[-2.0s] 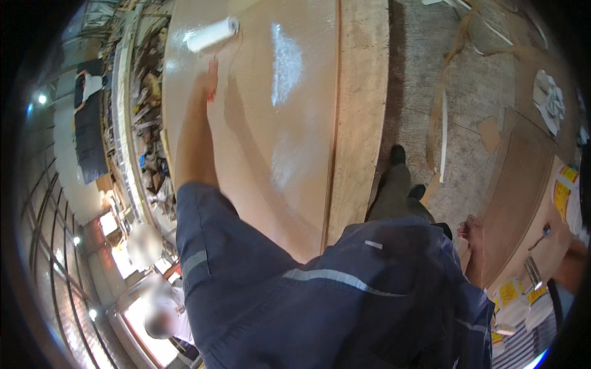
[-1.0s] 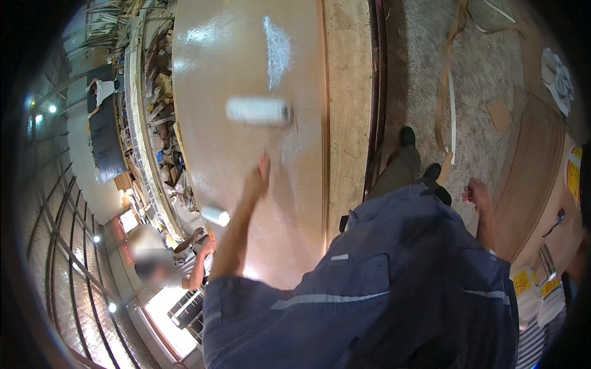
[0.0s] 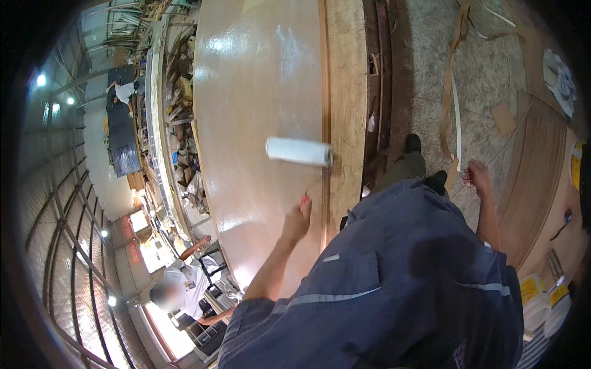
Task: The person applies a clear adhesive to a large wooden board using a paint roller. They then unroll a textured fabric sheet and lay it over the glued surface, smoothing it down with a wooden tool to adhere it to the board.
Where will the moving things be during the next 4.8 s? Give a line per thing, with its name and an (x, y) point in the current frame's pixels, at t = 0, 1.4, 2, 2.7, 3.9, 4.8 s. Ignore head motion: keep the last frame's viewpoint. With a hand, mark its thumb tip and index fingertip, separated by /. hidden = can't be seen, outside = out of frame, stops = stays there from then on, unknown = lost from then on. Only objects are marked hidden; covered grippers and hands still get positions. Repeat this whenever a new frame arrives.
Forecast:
white paint roller with red handle: (299, 152) (266, 159) (243, 34) outside outside outside
left hand: (308, 200)/(304, 211) (287, 193)/(291, 206) (243, 56)/(245, 70) outside outside outside
right hand: (472, 164)/(469, 169) (492, 102)/(490, 107) (509, 83)/(507, 88) (487, 42)/(485, 47) (486, 40)/(484, 46) (492, 56)/(489, 60)

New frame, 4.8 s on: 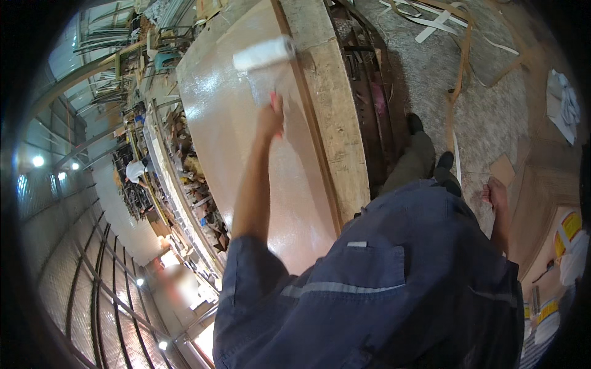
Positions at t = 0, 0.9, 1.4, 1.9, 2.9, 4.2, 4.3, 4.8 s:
white paint roller with red handle: (265, 54) (272, 221) (221, 96) (246, 103) (249, 62) (202, 58) (195, 69) (221, 50)
left hand: (280, 96)/(282, 121) (288, 254)/(293, 263) (234, 128)/(238, 144) (275, 138)/(278, 151) (290, 90)/(295, 105) (332, 83)/(342, 87) (337, 81)/(350, 84) (333, 69)/(347, 74)
right hand: (491, 179)/(487, 182) (488, 180)/(485, 186) (483, 136)/(482, 136) (478, 120)/(476, 121) (413, 40)/(412, 44) (215, 28)/(224, 27) (204, 42)/(212, 40) (242, 8)/(242, 11)

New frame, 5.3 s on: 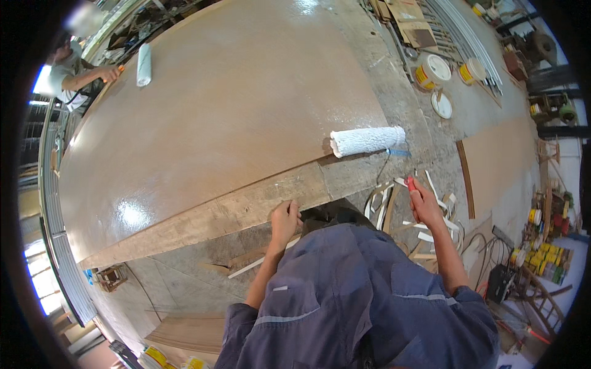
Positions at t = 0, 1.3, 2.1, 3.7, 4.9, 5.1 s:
white paint roller with red handle: (368, 141) (255, 41) (293, 16) (164, 196) (205, 97) (150, 117)
left hand: (296, 201)/(299, 208) (286, 202)/(291, 212) (284, 206)/(290, 215) (357, 286)/(364, 283) (335, 268)/(340, 265) (342, 275)/(348, 273)
right hand: (413, 190)/(410, 178) (304, 53)/(303, 54) (332, 29)/(341, 44) (189, 168)/(187, 161) (256, 72)/(264, 72) (176, 102)/(187, 102)

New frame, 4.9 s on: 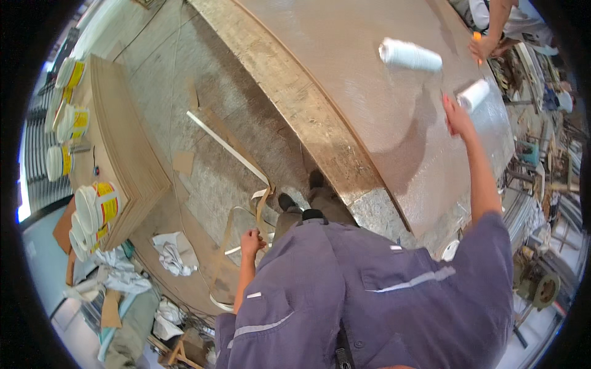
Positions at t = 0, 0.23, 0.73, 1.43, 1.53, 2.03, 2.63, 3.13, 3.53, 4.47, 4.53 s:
white paint roller with red handle: (411, 56) outside (366, 79) outside outside outside (300, 13) outside outside outside outside
left hand: (257, 229)/(260, 232) (254, 240)/(256, 244) (245, 191)/(244, 198) (201, 180)/(204, 187) (199, 180)/(202, 186) (189, 143)/(193, 150) (178, 109)/(182, 114) (160, 134)/(165, 138) (157, 89)/(161, 94) (141, 75)/(142, 80) (139, 71)/(140, 75)
right hand: (446, 108)/(441, 112) (400, 25)/(399, 36) (412, 133)/(407, 126) (362, 15)/(367, 25) outside outside (334, 15)/(337, 24) outside outside outside outside

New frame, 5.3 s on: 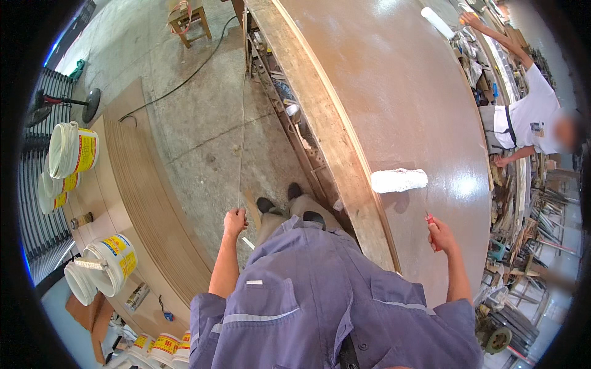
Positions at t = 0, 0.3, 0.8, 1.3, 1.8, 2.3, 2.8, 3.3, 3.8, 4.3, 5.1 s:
white paint roller with red handle: (400, 181) (368, 89) outside (386, 152) (381, 51) outside (342, 45) outside (307, 7) outside outside
left hand: (243, 211)/(245, 216) (234, 222)/(237, 227) (226, 212)/(231, 218) (221, 172)/(223, 178) (207, 186)/(210, 191) (204, 136)/(207, 144) (198, 110)/(199, 118) (178, 127)/(181, 134) (193, 96)/(195, 103) (186, 102)/(188, 109) (183, 76)/(181, 84)
right hand: (431, 218)/(426, 219) (411, 122)/(408, 123) (320, 9)/(324, 18) (410, 194)/(408, 192) (409, 81)/(410, 96) outside/(360, 3) (376, 72)/(372, 81) outside/(345, 0) (339, 16)/(338, 23) outside (301, 0)/(301, 5)

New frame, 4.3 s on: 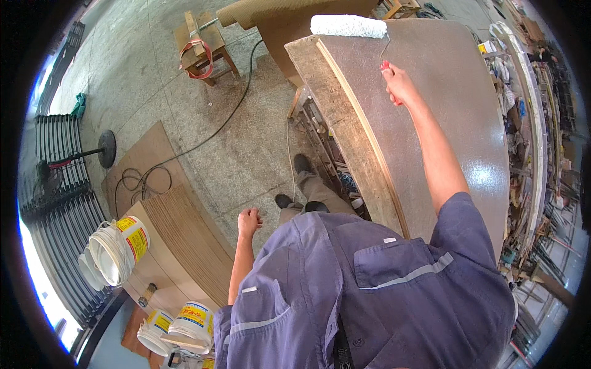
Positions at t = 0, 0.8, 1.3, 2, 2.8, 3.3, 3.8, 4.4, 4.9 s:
white paint roller with red handle: (349, 27) (392, 67) (392, 57) (428, 43) (355, 48) (379, 78) (422, 182) (436, 229) (438, 289)
left hand: (255, 210)/(257, 215) (242, 180)/(241, 188) (261, 93)/(258, 99) (254, 53)/(249, 58) (262, 57)/(257, 59) (272, 81)/(264, 89) (346, 198)/(330, 189) (419, 208)/(411, 198) (428, 280)/(424, 270)
right hand: (384, 69)/(383, 71) (394, 124)/(389, 121) (385, 107)/(389, 103) (418, 65)/(413, 74) (313, 80)/(320, 88) (284, 107)/(313, 118) (323, 181)/(349, 198) (224, 251)/(222, 249) (292, 294)/(292, 290)

